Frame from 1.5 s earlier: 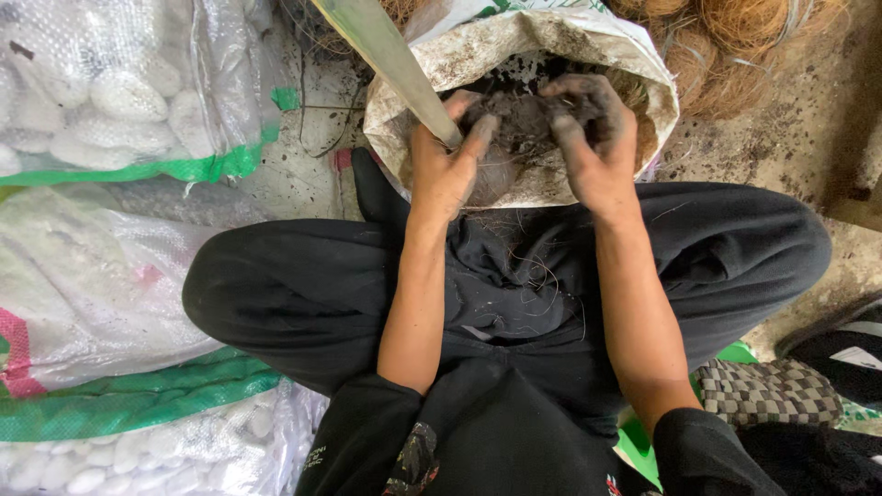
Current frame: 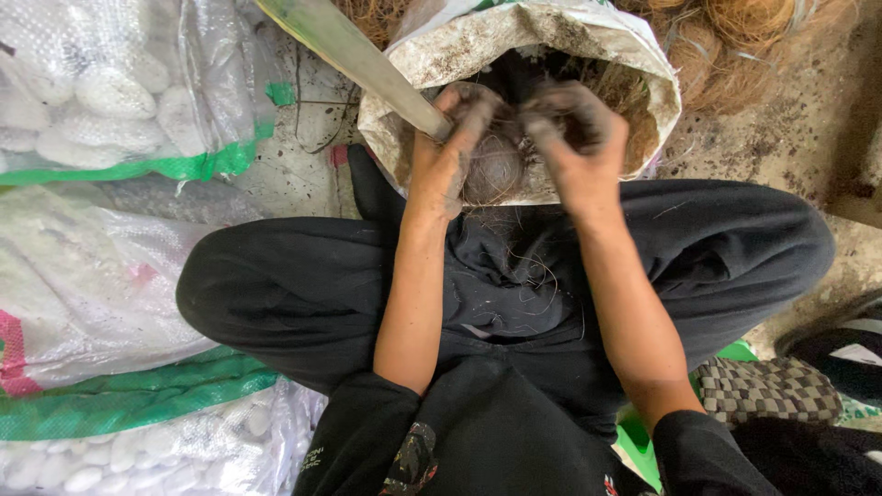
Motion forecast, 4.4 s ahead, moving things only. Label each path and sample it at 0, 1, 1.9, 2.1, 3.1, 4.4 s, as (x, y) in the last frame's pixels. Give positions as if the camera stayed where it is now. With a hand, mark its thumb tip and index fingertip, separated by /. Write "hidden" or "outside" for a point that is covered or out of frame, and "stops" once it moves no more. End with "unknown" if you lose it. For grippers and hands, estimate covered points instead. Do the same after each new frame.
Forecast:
snake plant leaf with a soil root ball: (485, 152) (498, 152) (509, 144) (505, 146) (471, 141) (499, 155)
left hand: (495, 112)/(487, 92) (493, 133)/(499, 112) (530, 146)/(518, 86) (535, 162)/(526, 99) (462, 112)/(442, 74) (514, 168)/(511, 119)
right hand: (534, 123)/(531, 120) (545, 152)/(493, 105) (539, 133)/(544, 85) (558, 126)/(527, 89) (527, 145)/(515, 51) (543, 169)/(540, 133)

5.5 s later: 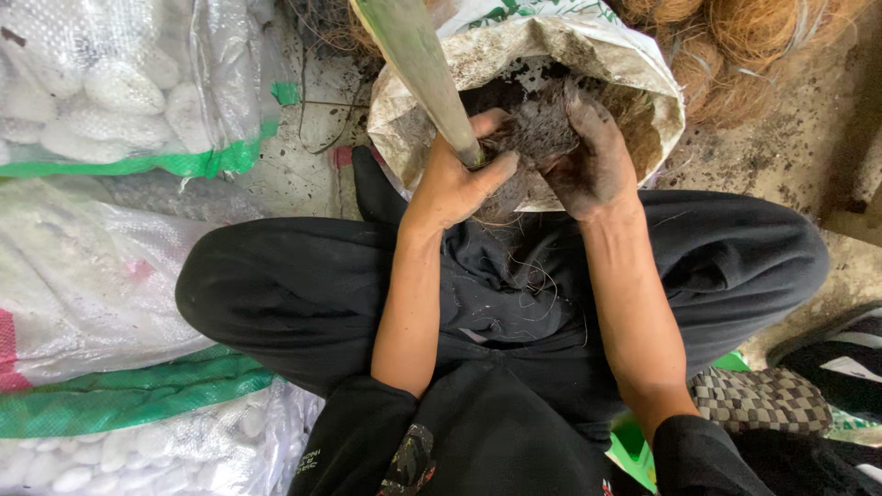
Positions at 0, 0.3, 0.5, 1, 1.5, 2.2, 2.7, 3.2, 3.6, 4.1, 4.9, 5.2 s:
left hand: (517, 160)/(507, 118) (518, 158)/(511, 120) (506, 135)/(501, 110) (505, 128)/(486, 103) (485, 116)/(500, 109) (472, 129)/(446, 86) (496, 129)/(479, 83) (516, 134)/(512, 88) (518, 146)/(519, 102) (511, 141)/(526, 95) (479, 127)/(512, 95) (504, 133)/(530, 111)
right hand: (574, 108)/(554, 99) (542, 146)/(546, 122) (530, 137)/(533, 118) (539, 116)/(553, 94) (519, 169)/(522, 126) (498, 200)/(511, 95) (509, 172)/(506, 106) (539, 147)/(529, 104) (531, 148)/(525, 104) (542, 144)/(535, 111) (562, 142)/(574, 87) (553, 131)/(597, 78)

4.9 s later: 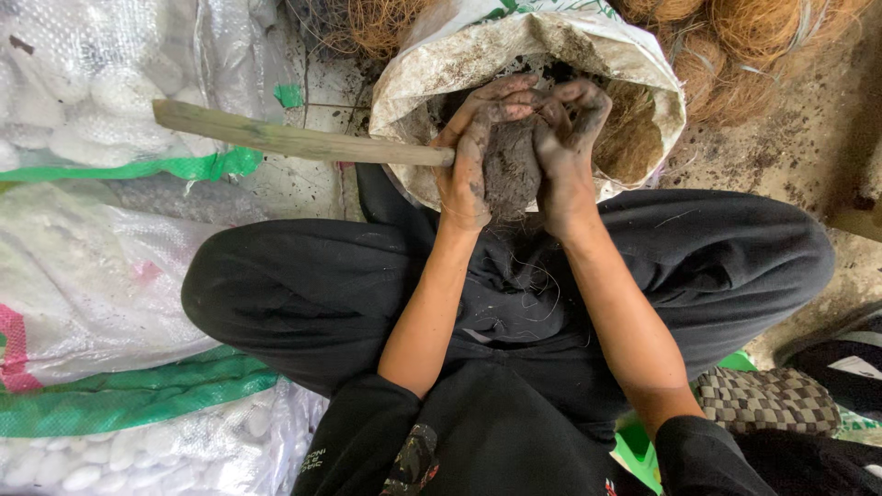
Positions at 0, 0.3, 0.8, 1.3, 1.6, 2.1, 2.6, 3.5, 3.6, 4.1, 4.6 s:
snake plant leaf with a soil root ball: (507, 163) (521, 166) (496, 145) (501, 145) (522, 150) (515, 142) (524, 145) (581, 114) (568, 117) (503, 155) (527, 175)
left hand: (482, 127)/(514, 95) (506, 133)/(532, 111) (442, 107)/(485, 85) (457, 110)/(496, 87) (507, 125)/(523, 99) (477, 114)/(502, 91) (490, 123)/(529, 91) (467, 149)/(506, 82) (474, 140)/(512, 74) (466, 126)/(471, 110) (524, 152)/(535, 138)
right hand: (565, 141)/(577, 86) (556, 130)/(600, 77) (479, 195)/(548, 99) (528, 143)/(561, 106) (565, 118)/(624, 77) (501, 189)/(514, 95) (496, 177)/(527, 105) (657, 116)/(628, 74) (622, 125)/(611, 76) (547, 178)/(529, 129) (575, 114)/(591, 59)

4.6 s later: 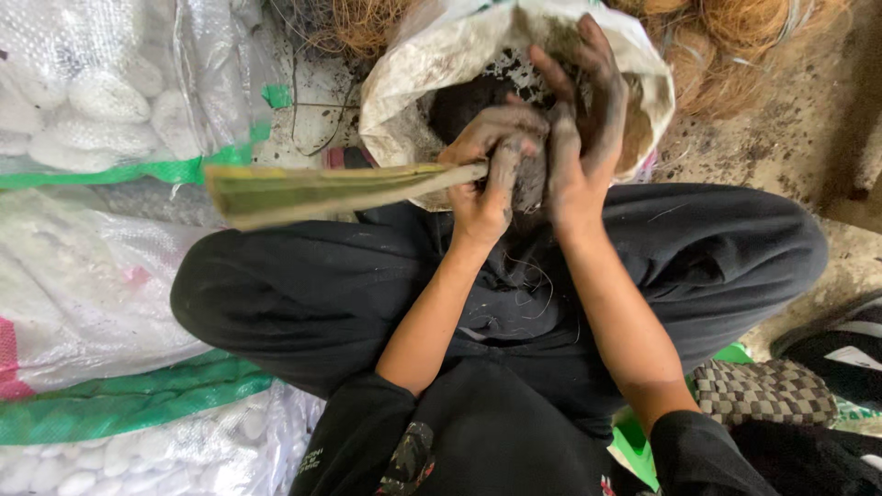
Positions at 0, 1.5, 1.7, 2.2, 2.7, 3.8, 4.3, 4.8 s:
snake plant leaf with a soil root ball: (518, 171) (524, 156) (515, 163) (522, 159) (514, 163) (510, 161) (506, 143) (516, 145)
left hand: (515, 148)/(525, 134) (520, 128)/(522, 101) (516, 150)/(469, 59) (494, 134)/(491, 91) (485, 152)/(487, 68) (480, 131)/(498, 81) (465, 112)/(496, 87) (489, 124)/(511, 85)
right hand: (565, 109)/(579, 53) (583, 128)/(526, 66) (522, 150)/(505, 120) (537, 163)/(541, 103) (577, 160)/(517, 97) (507, 162)/(497, 115) (498, 166)/(514, 82) (537, 143)/(543, 101)

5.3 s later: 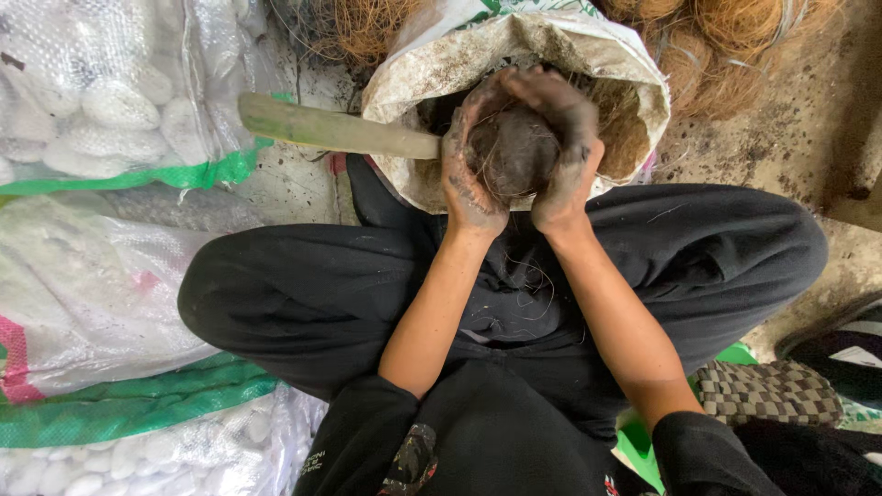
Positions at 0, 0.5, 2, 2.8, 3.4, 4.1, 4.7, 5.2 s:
snake plant leaf with a soil root ball: (507, 152) (507, 153) (526, 166) (496, 167) (515, 182) (506, 167) (509, 176) (507, 166)
left hand: (453, 119)/(505, 80) (472, 117)/(506, 91) (520, 145)/(536, 126) (479, 121)/(500, 118) (544, 176)/(545, 149) (486, 143)/(497, 94) (478, 156)/(475, 69) (483, 142)/(503, 130)
right hand: (565, 160)/(530, 101) (567, 158)/(550, 82) (627, 120)/(553, 41) (523, 140)/(491, 98) (599, 93)/(507, 64) (539, 161)/(507, 125) (530, 154)/(498, 131) (528, 171)/(523, 82)

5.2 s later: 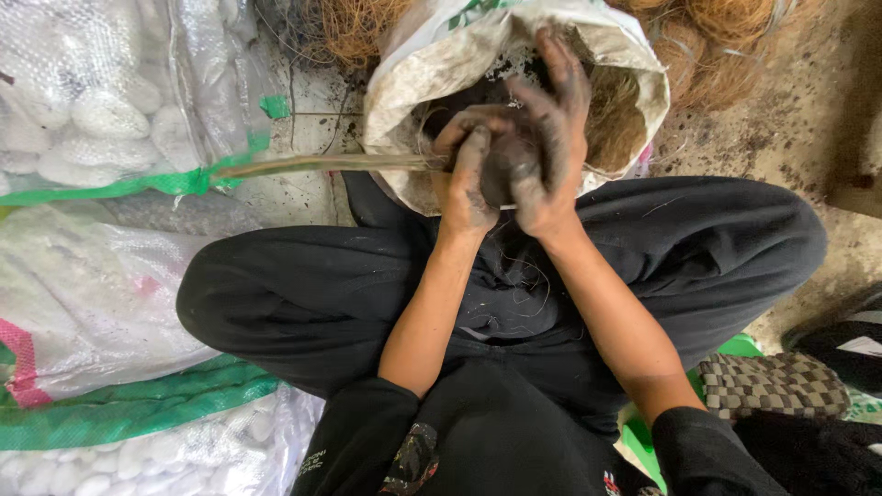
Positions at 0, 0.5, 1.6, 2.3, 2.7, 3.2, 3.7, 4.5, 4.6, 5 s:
snake plant leaf with a soil root ball: (502, 163) (506, 174) (509, 179) (515, 162) (498, 153) (513, 167) (511, 145) (515, 156) (507, 152) (539, 149)
left hand: (478, 139)/(497, 126) (479, 139)/(468, 71) (485, 148)/(466, 95) (495, 145)/(517, 108) (463, 123)/(475, 79) (499, 144)/(514, 109) (478, 132)/(493, 92) (491, 128)/(498, 74) (477, 115)/(508, 87) (523, 119)/(538, 88)
right hand: (521, 167)/(513, 77) (514, 170)/(491, 143) (524, 147)/(508, 126) (544, 115)/(511, 81) (538, 156)/(501, 115) (593, 132)/(523, 55) (520, 157)/(507, 109) (522, 148)/(512, 119) (509, 164)/(509, 118) (593, 103)/(534, 57)

